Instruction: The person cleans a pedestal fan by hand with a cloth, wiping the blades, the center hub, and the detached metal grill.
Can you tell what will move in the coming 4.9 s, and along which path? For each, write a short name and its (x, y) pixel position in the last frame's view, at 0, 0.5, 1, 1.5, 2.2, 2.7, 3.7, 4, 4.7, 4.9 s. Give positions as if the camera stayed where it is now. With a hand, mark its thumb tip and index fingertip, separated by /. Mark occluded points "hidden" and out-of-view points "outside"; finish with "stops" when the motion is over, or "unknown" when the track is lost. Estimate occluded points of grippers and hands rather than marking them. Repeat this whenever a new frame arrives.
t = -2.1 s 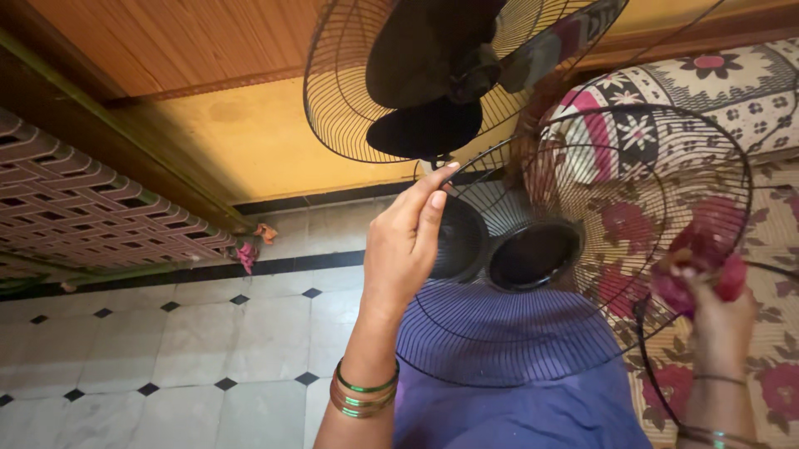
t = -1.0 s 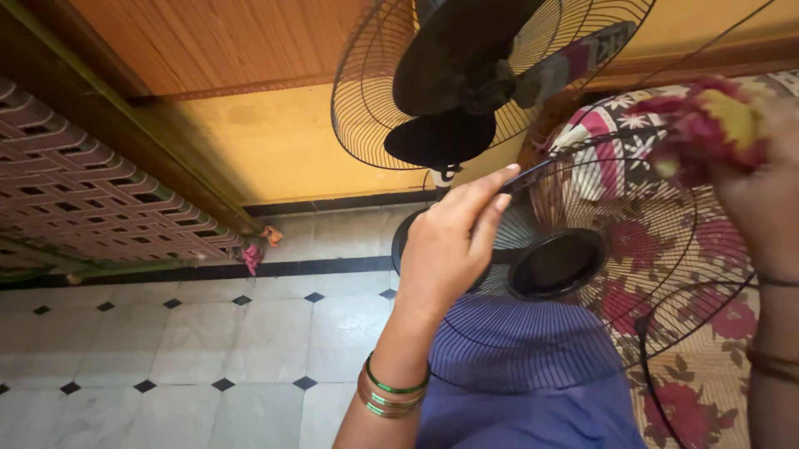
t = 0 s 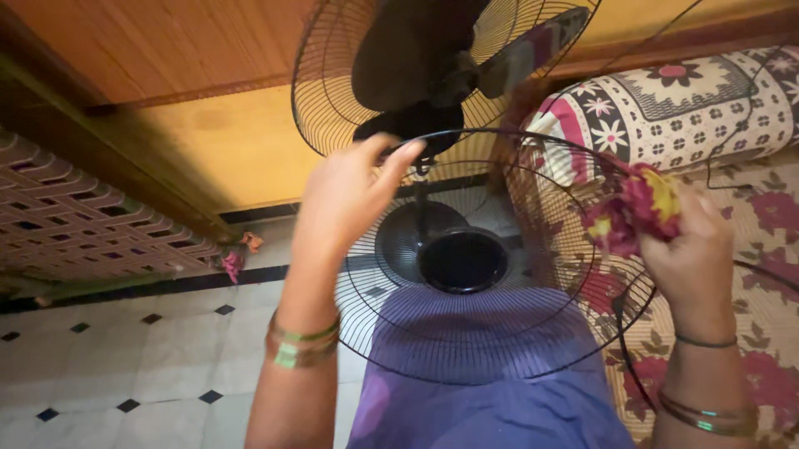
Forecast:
black wire fan front grill: (481, 257) (519, 251) (473, 265) (461, 266) (459, 273) (471, 275) (466, 276) (466, 279) (477, 306) (490, 297)
pink and yellow cloth: (633, 210) (600, 119) (624, 202) (643, 262) (543, 168) (594, 182) (634, 292) (599, 203) (588, 378) (576, 369)
left hand: (407, 154)/(396, 161) (553, 106)/(504, 137) (377, 168)/(390, 177) (454, 125)/(433, 146) (453, 156)/(443, 189) (473, 155)/(459, 189) (439, 140)/(430, 176) (463, 155)/(449, 187) (390, 165)/(402, 190) (403, 157)/(410, 170)
right hand: (637, 215)/(655, 189) (608, 134)/(595, 91) (624, 203)/(648, 178) (641, 260)/(661, 255) (528, 196)/(529, 140) (582, 202)/(584, 155) (697, 273)/(670, 260) (598, 149)/(569, 178) (688, 279)/(644, 275) (685, 303)/(641, 293)

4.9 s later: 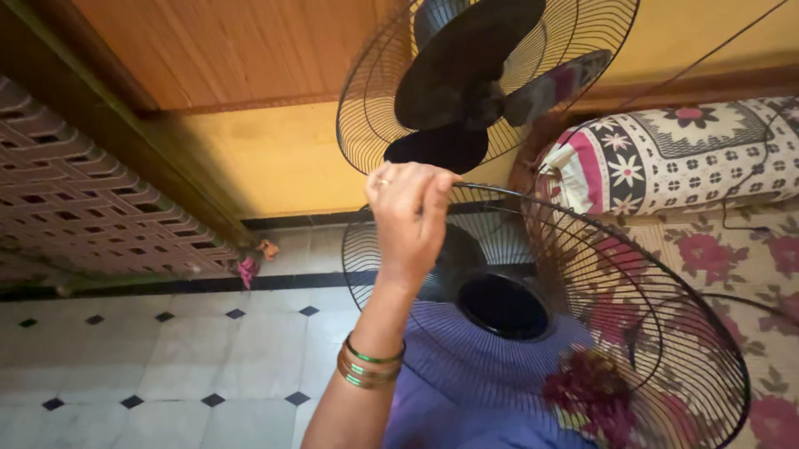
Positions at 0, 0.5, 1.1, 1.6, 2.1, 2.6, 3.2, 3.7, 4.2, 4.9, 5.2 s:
black wire fan front grill: (524, 309) (643, 302) (509, 316) (515, 321) (517, 310) (518, 308) (545, 318) (547, 315) (589, 348) (583, 315) (597, 343)
pink and yellow cloth: (592, 393) (755, 383) (570, 378) (550, 336) (569, 306) (521, 388) (601, 213) (555, 378) (604, 213) (593, 340) (605, 218)
left hand: (450, 174)/(453, 187) (585, 128)/(585, 113) (419, 164)/(434, 190) (444, 188)/(429, 183) (449, 184)/(430, 180) (435, 191)/(419, 181) (454, 201)/(440, 179) (458, 196)/(446, 175) (534, 232)/(522, 185) (509, 200)/(484, 168) (560, 240)/(530, 186)
right hand: (703, 333)/(658, 321) (689, 356)/(648, 336) (511, 398)/(518, 380) (542, 306)/(545, 280) (554, 312)/(573, 273) (502, 376)/(492, 386) (591, 212)/(599, 166) (520, 395)/(521, 374) (583, 200)/(595, 131) (544, 364)/(568, 325) (590, 229)/(587, 167)

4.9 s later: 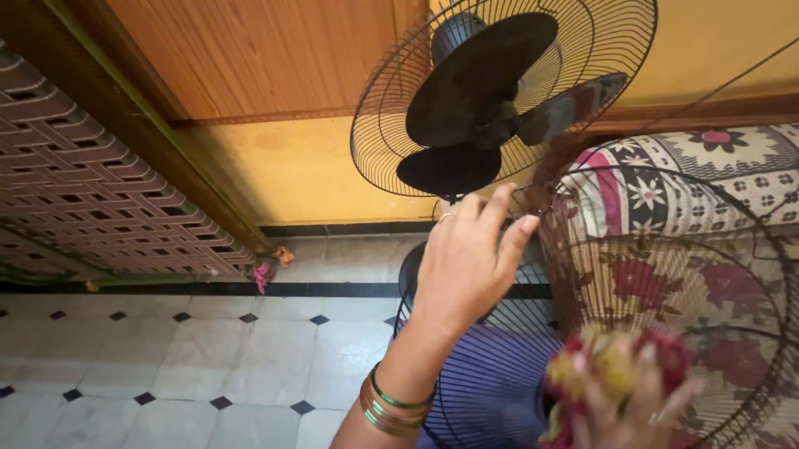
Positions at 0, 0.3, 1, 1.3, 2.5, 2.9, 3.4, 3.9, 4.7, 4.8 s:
black wire fan front grill: (605, 349) (619, 382) (645, 380) (647, 386) (526, 346) (478, 322) (509, 341) (505, 330) (518, 321) (520, 325)
pink and yellow cloth: (614, 374) (635, 249) (774, 235) (737, 259) (626, 274) (653, 346) (689, 326) (608, 249) (701, 337) (687, 299)
left hand: (533, 222)/(509, 187) (585, 270)/(556, 210) (602, 273)/(574, 215) (657, 309)/(602, 227) (587, 204)/(555, 224) (458, 145)/(442, 179) (533, 185)/(504, 209) (523, 175)/(500, 201) (524, 167)/(507, 187) (538, 175)/(518, 196)
right hand: (559, 394)/(587, 355) (618, 258)/(618, 194) (760, 240)/(726, 203) (697, 260)/(640, 213) (577, 247)/(574, 189) (658, 336)/(663, 300) (693, 306)/(688, 273) (590, 232)/(571, 191) (712, 323)/(704, 296) (679, 276)/(668, 240)

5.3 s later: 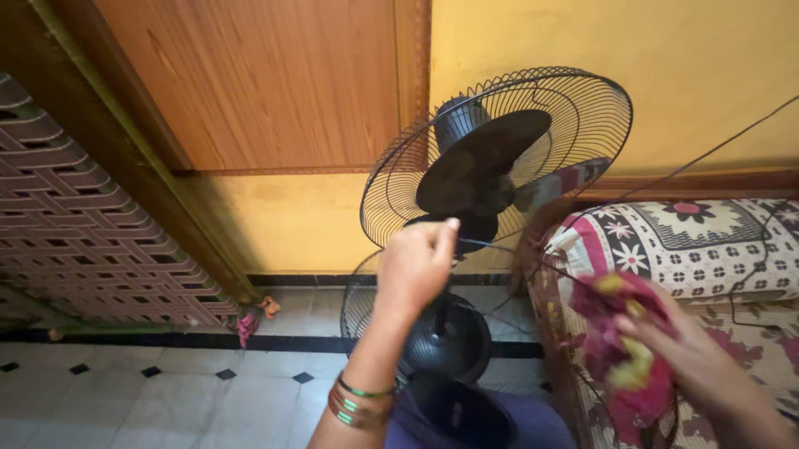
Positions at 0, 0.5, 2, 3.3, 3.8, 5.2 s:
black wire fan front grill: (487, 374) (501, 376) (531, 393) (543, 388) (539, 397) (555, 394)
pink and yellow cloth: (622, 349) (695, 385) (607, 288) outside (650, 324) (759, 375)
left hand: (450, 219)/(443, 240) (445, 229)/(439, 253) (551, 246)/(537, 260) (457, 221)/(455, 247) (597, 252)/(568, 268) (580, 241)/(556, 256)
right hand: (621, 324)/(612, 295) (698, 407)/(696, 384) (586, 278)/(566, 240) (769, 436)/(758, 419) (637, 307)/(620, 259) (754, 350)/(747, 317)

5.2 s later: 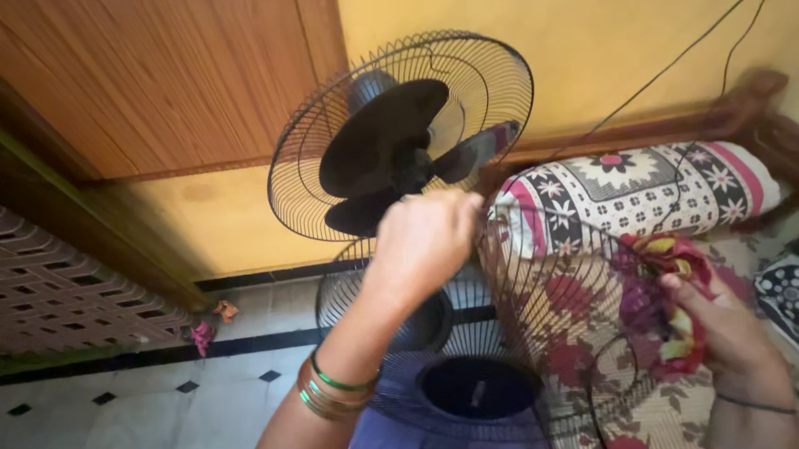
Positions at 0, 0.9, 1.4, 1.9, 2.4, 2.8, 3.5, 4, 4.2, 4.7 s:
black wire fan front grill: (484, 349) (470, 344) (475, 334) (486, 340) (486, 338) (479, 343) (488, 333) (493, 329) (497, 331) (500, 327)
pink and yellow cloth: (662, 299) (638, 306) (616, 424) (625, 298) (488, 401) (635, 315) (602, 339) (477, 395) (539, 394) (476, 353)
left hand: (479, 197)/(463, 215) (435, 183)/(434, 200) (439, 175)/(436, 191) (475, 178)/(463, 198) (478, 180)/(467, 198) (489, 182)/(475, 198) (503, 174)/(487, 192) (508, 172)/(493, 189) (506, 168)/(492, 187) (512, 169)/(498, 185)
right hand: (656, 278)/(650, 249) (641, 297)/(635, 280) (668, 409)/(656, 401) (615, 294)/(649, 263) (534, 392)/(532, 358) (640, 338)/(660, 282) (593, 361)/(584, 318) (474, 426)/(465, 402) (536, 415)/(523, 393) (469, 386)/(462, 363)

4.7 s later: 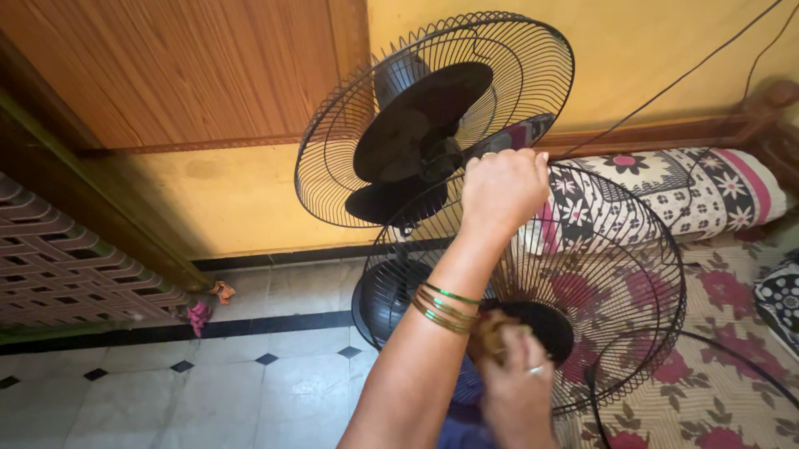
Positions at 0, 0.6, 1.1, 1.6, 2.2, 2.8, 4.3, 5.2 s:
pink and yellow cloth: (494, 337) (580, 381) (554, 328) (483, 358) (576, 327) (622, 275) (642, 323) (561, 373)
right hand: (488, 369)/(481, 347) (579, 406)/(567, 377) (553, 349)/(543, 311) (475, 391)/(474, 374) (592, 354)/(583, 310) (621, 285)/(637, 259) (643, 335)/(647, 321) (560, 391)/(562, 373)

